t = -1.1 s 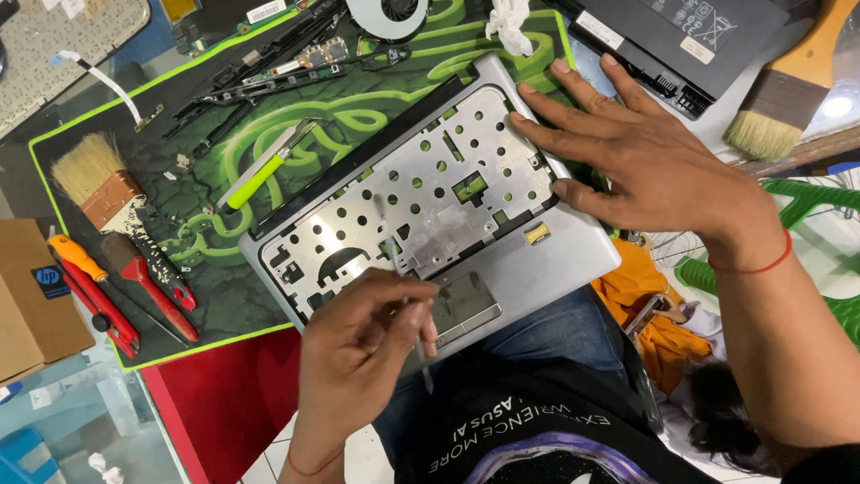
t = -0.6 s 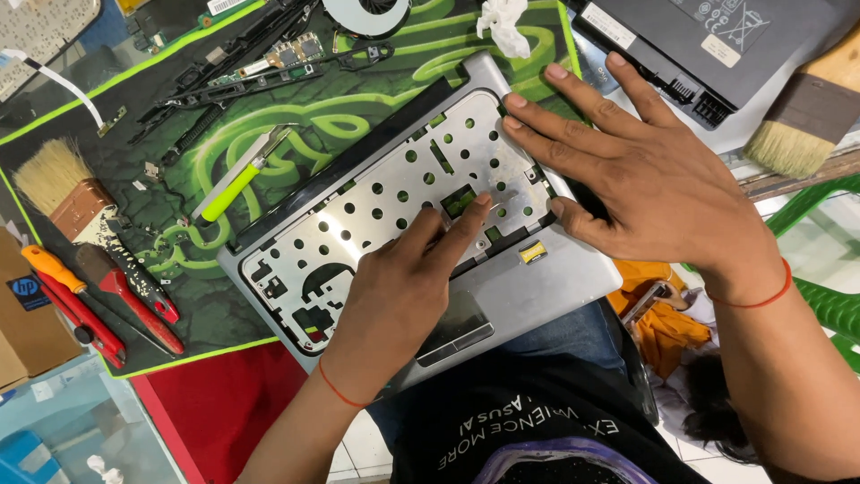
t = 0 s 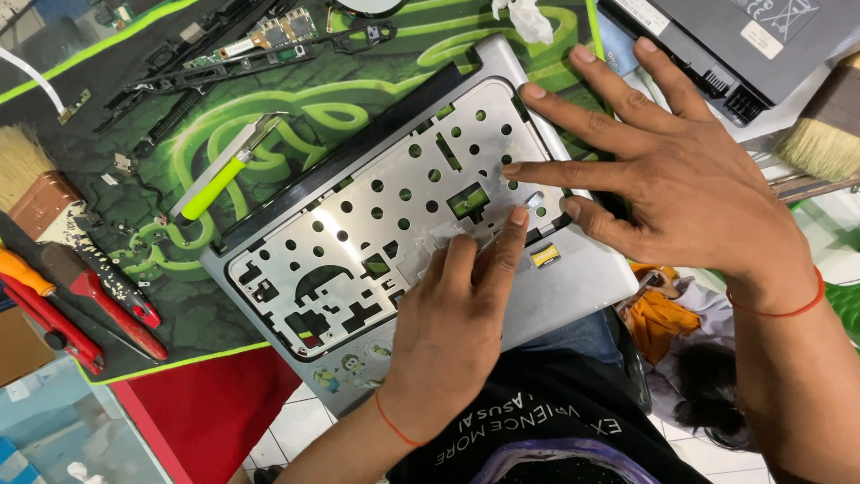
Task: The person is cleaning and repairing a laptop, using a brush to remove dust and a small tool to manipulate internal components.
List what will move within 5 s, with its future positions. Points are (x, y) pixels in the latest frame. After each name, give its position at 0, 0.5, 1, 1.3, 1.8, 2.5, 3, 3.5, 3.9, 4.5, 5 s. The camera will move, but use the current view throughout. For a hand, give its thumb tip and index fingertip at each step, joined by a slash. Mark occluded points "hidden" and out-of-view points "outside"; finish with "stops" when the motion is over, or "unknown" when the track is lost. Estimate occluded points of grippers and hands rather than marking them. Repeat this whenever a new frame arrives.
thin metal pry tool: (529, 206) (539, 215) (548, 207) (548, 206) (543, 207) (545, 198) (547, 203) (545, 199) (544, 197) (543, 198) (552, 208)
left hand: (478, 266)/(517, 212) (543, 304)/(540, 235) (565, 293)/(544, 226) (574, 290)/(546, 226) (574, 284)/(542, 219) (586, 284)/(543, 214) (578, 289)/(547, 217) (577, 291)/(545, 215) (575, 286)/(544, 213) (577, 284)/(544, 218) (558, 286)/(551, 225)
right hand: (566, 201)/(509, 168) (563, 199)/(521, 191) (557, 206)/(565, 206) (564, 199)/(552, 208) (573, 199)/(550, 207) (568, 199)/(547, 200) (570, 198)/(547, 203) (567, 201)/(545, 200) (562, 204)/(546, 199) (564, 207)/(545, 202) (565, 242)/(533, 147)

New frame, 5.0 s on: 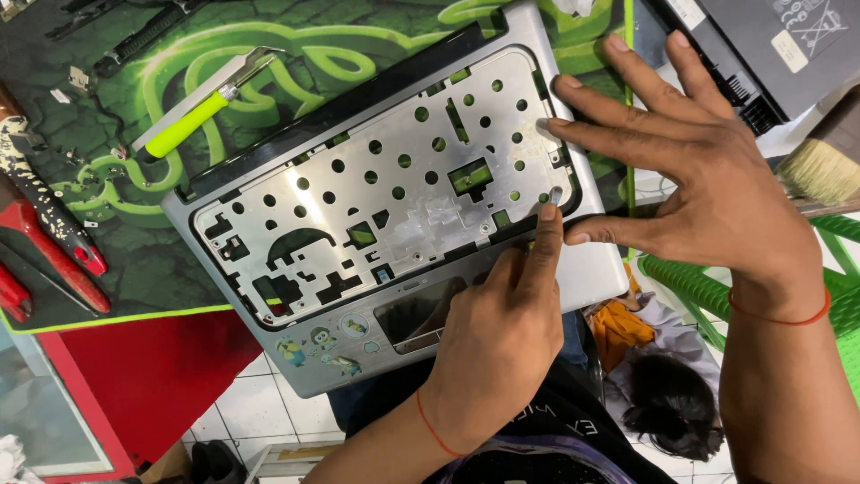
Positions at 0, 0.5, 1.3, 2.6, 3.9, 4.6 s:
thin metal pry tool: (554, 199) (545, 195) (550, 202) (557, 210) (558, 195) (575, 52)
left hand: (548, 281)/(551, 216) (544, 280)/(542, 216) (547, 282)/(544, 214) (534, 279)/(551, 218) (540, 267)/(552, 209) (525, 116)/(538, 76)
right hand: (562, 235)/(546, 130) (561, 233)/(546, 149) stops

